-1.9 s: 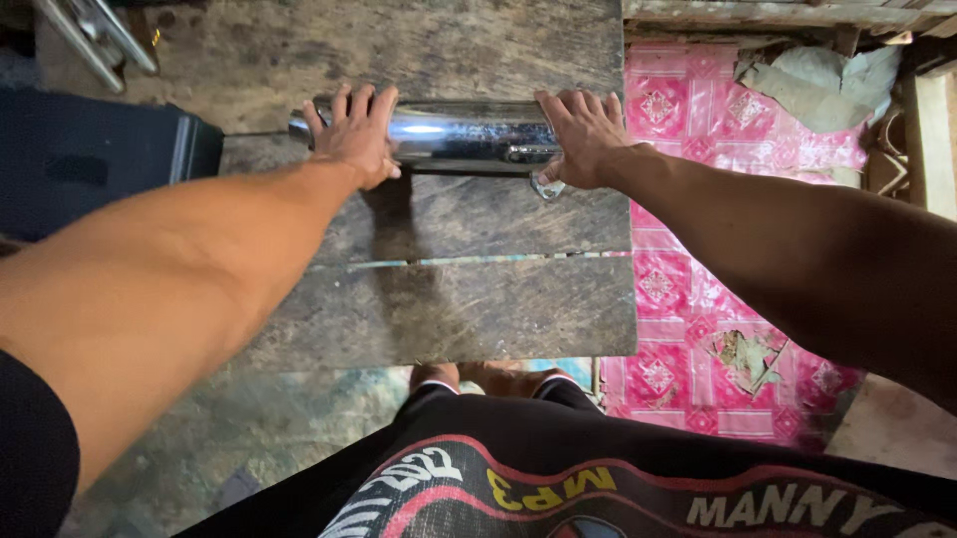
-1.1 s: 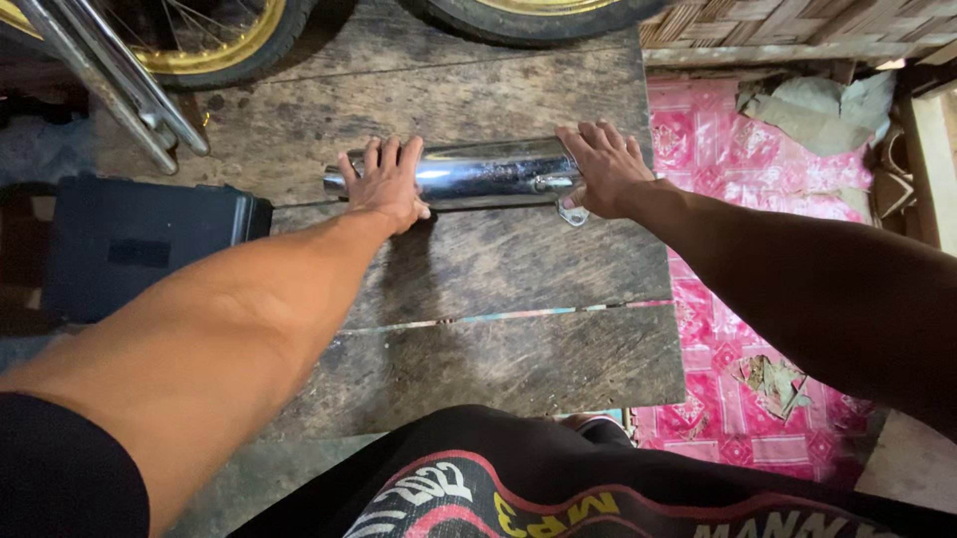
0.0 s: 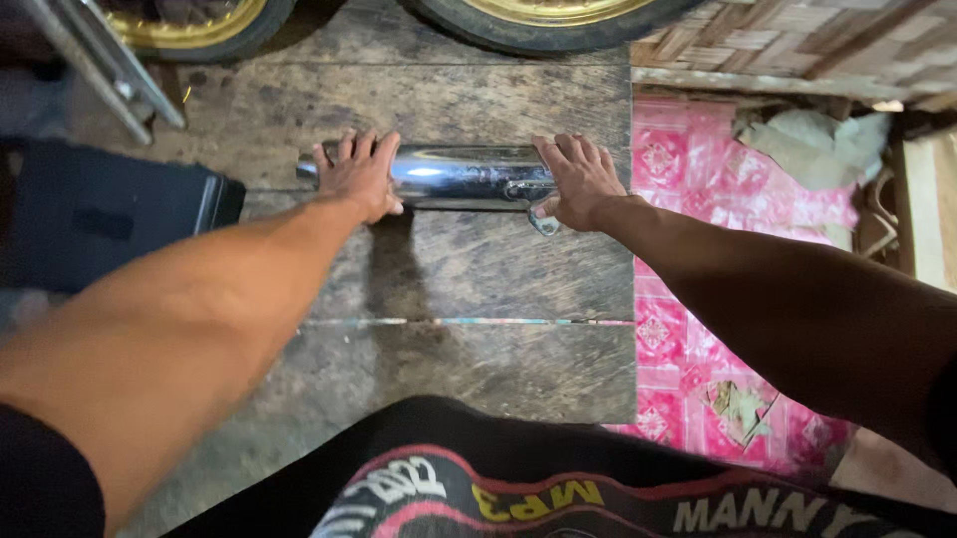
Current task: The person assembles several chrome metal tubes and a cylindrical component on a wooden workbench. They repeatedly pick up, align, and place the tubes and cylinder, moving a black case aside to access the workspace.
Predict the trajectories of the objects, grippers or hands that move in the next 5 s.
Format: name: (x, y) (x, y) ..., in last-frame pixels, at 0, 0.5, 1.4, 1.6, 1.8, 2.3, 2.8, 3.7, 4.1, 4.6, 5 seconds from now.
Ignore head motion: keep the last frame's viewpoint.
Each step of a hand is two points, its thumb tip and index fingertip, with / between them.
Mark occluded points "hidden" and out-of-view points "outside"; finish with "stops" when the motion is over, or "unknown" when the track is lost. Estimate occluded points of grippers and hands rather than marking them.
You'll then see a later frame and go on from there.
chrome cylindrical exhaust muffler: (461, 176) (461, 178) (452, 174) (437, 175) stops
left hand: (399, 211)/(393, 137) (421, 207)/(399, 134) (433, 206)/(401, 133) (432, 210)/(398, 141) (433, 217)/(394, 150) (437, 233)/(376, 173) (458, 287)/(384, 235) (439, 427)/(337, 390) (427, 495)/(321, 456) (416, 523)/(309, 484) (427, 521)/(314, 484)
right hand: (537, 214)/(536, 133) (536, 215)/(545, 135) (529, 217)/(549, 137) (532, 212)/(550, 134) (540, 207)/(557, 129) (552, 210)/(573, 137) (568, 229)/(587, 156) (602, 331)/(634, 252) (603, 390)/(634, 311) (581, 410)/(617, 323) (599, 410)/(634, 323)

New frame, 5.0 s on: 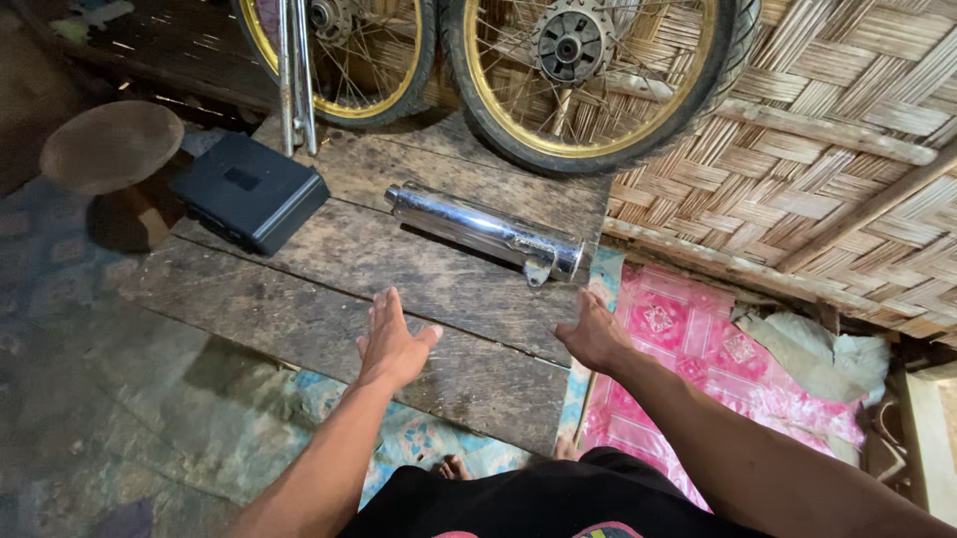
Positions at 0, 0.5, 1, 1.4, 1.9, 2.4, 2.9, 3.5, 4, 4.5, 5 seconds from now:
chrome cylindrical exhaust muffler: (487, 232) (487, 232) (487, 232) (487, 232) (487, 232) (487, 232) (487, 232) (487, 232) (482, 229) (482, 220) (486, 194)
left hand: (437, 330)/(387, 287) (496, 313)/(442, 273) (561, 290)/(503, 252) (570, 290)/(509, 256) (551, 303)/(487, 274) (521, 301)/(457, 272) (473, 264)/(418, 234) (480, 231)/(444, 199) (503, 240)/(461, 210) (508, 238)/(462, 203) (509, 210)/(470, 178)
right hand: (555, 326)/(588, 288) (600, 310)/(625, 276) (638, 299)/(658, 267) (648, 294)/(662, 261) (635, 293)/(644, 257) (612, 290)/(625, 255) (576, 270)/(590, 248) (560, 253)/(570, 218) (540, 271)/(545, 218) (536, 255)/(542, 207) (535, 234)/(545, 186)

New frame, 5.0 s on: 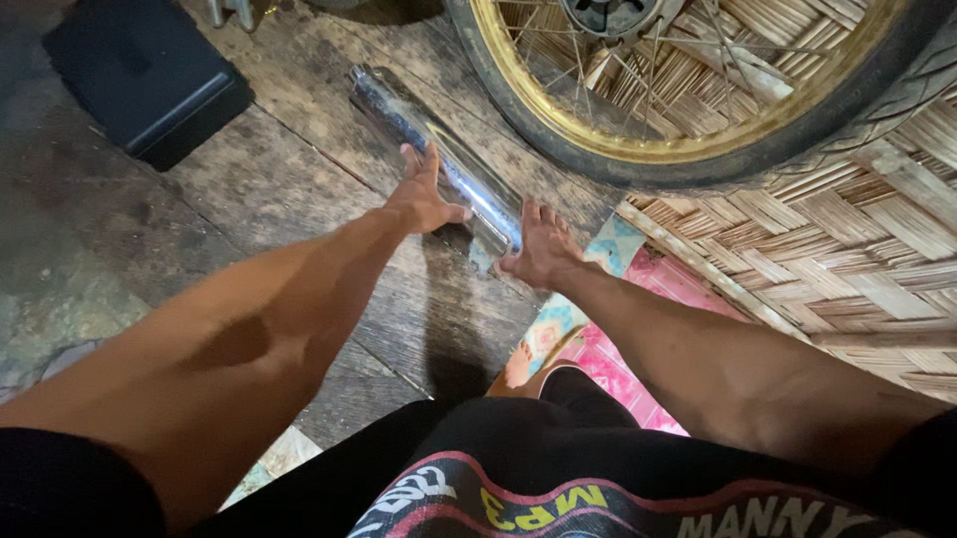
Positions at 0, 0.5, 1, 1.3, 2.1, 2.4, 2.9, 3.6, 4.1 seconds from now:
chrome cylindrical exhaust muffler: (447, 164) (466, 148) (477, 149) (476, 151) (479, 157) (478, 158) (481, 161) (482, 154) (446, 123)
left hand: (469, 215)/(423, 139) (490, 206)/(450, 131) (503, 207)/(464, 130) (498, 214)/(459, 138) (492, 230)/(454, 163) (492, 234)/(454, 170) (492, 236)/(456, 174) (515, 226)/(481, 154) (495, 196)/(454, 127)
right hand: (496, 267)/(533, 192) (526, 247)/(562, 175) (539, 253)/(578, 176) (535, 265)/(577, 178) (534, 266)/(574, 185) (532, 268)/(572, 186) (536, 267)/(575, 190) (541, 266)/(595, 200) (518, 230)/(565, 157)

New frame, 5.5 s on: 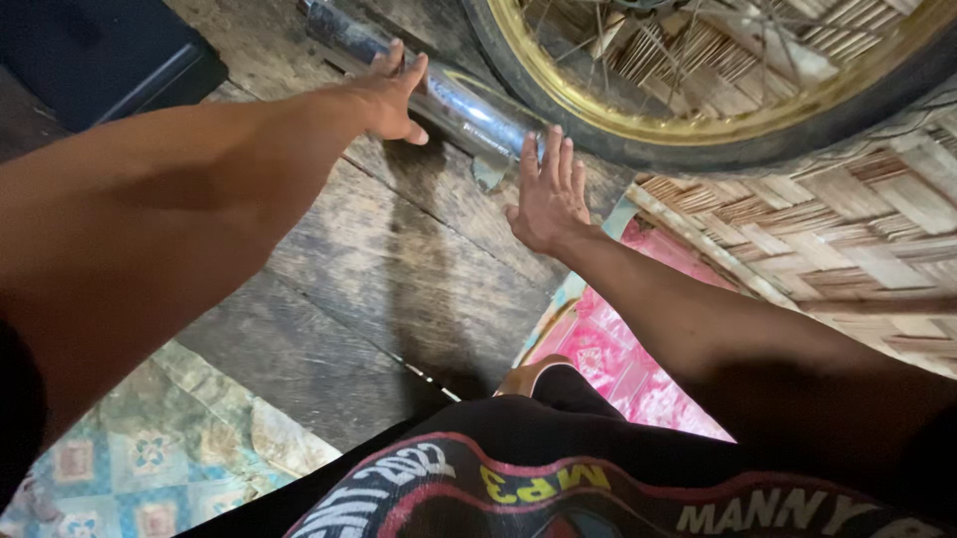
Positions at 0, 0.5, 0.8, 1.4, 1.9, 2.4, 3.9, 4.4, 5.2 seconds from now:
chrome cylindrical exhaust muffler: (432, 90) (426, 83) (405, 71) (393, 60) (394, 57) (395, 54) (394, 85) (383, 108) (383, 108)
left hand: (425, 139)/(426, 50) (414, 135)/(413, 41) (389, 117)/(381, 25) (384, 96)/(377, 9) (390, 91)/(380, 36) (388, 90)/(373, 28) (412, 145)/(388, 73) (386, 254)/(345, 199) outside
right hand: (510, 210)/(537, 136) (490, 200)/(526, 124) (474, 184)/(498, 108) (464, 159)/(492, 85) (466, 156)/(489, 85) (467, 152)/(488, 82) (483, 175)/(502, 110) (496, 256)/(521, 197) outside/(459, 497)

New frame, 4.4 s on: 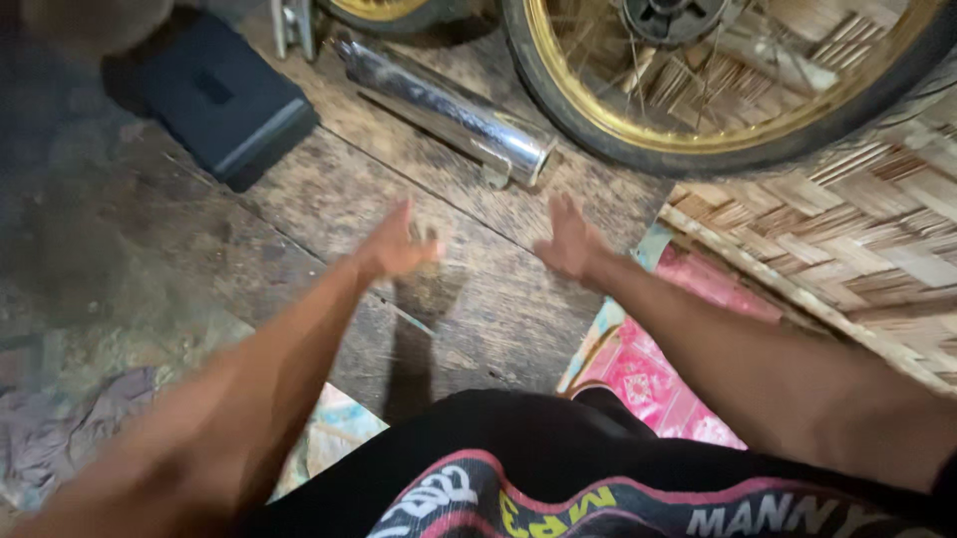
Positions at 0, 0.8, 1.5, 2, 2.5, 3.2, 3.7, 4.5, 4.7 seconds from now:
left hand: (443, 238)/(408, 194) outside/(198, 473) outside outside/(149, 535) (81, 485)/(69, 356) (162, 338)/(153, 238) (189, 239)/(178, 158) (215, 109)/(238, 51) (226, 94)/(251, 47)
right hand: (538, 245)/(559, 193) (469, 511)/(512, 435) outside/(517, 535) outside/(495, 512) (250, 471)/(323, 398) (283, 352)/(348, 307) (297, 278)/(357, 241) (277, 165)/(346, 153) (288, 165)/(354, 160)

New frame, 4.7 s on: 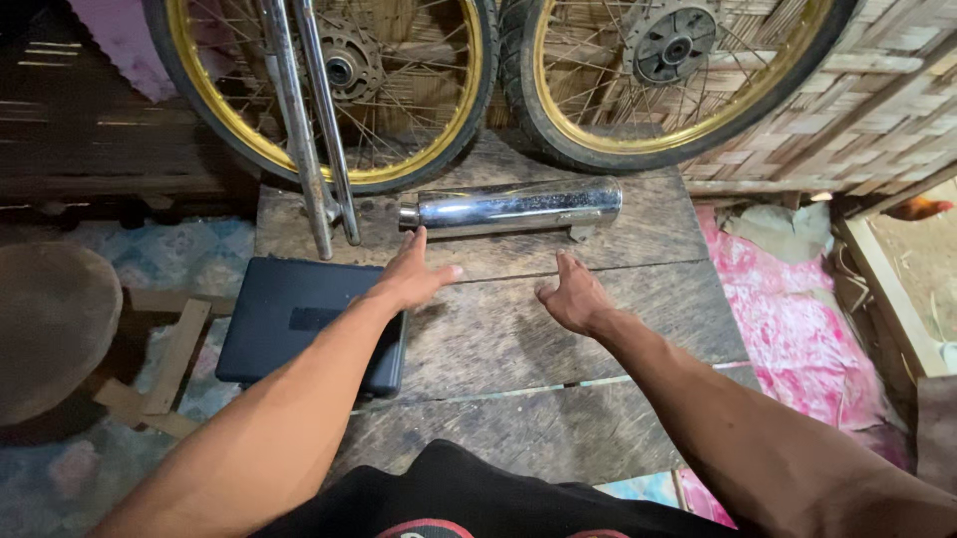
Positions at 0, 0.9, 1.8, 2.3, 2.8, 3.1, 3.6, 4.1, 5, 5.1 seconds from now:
chrome cylindrical exhaust muffler: (514, 208) (514, 208) (514, 208) (514, 208) (514, 208) (533, 219) (533, 218) (531, 216) (508, 216) (503, 214)
left hand: (459, 271)/(418, 227) (468, 254)/(428, 213) (466, 251)/(430, 211) (461, 250)/(424, 209) (471, 244)/(434, 205) (476, 244)/(438, 208) (481, 247)/(440, 209) (484, 250)/(440, 211) (468, 258)/(429, 216) (467, 265)/(432, 222)
right hand: (539, 287)/(564, 251) (579, 269)/(606, 231) (573, 276)/(600, 247) (592, 259)/(617, 231) (592, 241)/(620, 211) (601, 230)/(623, 208) (609, 217)/(624, 206) (611, 214)/(619, 215) (571, 263)/(593, 242) (561, 279)/(585, 258)

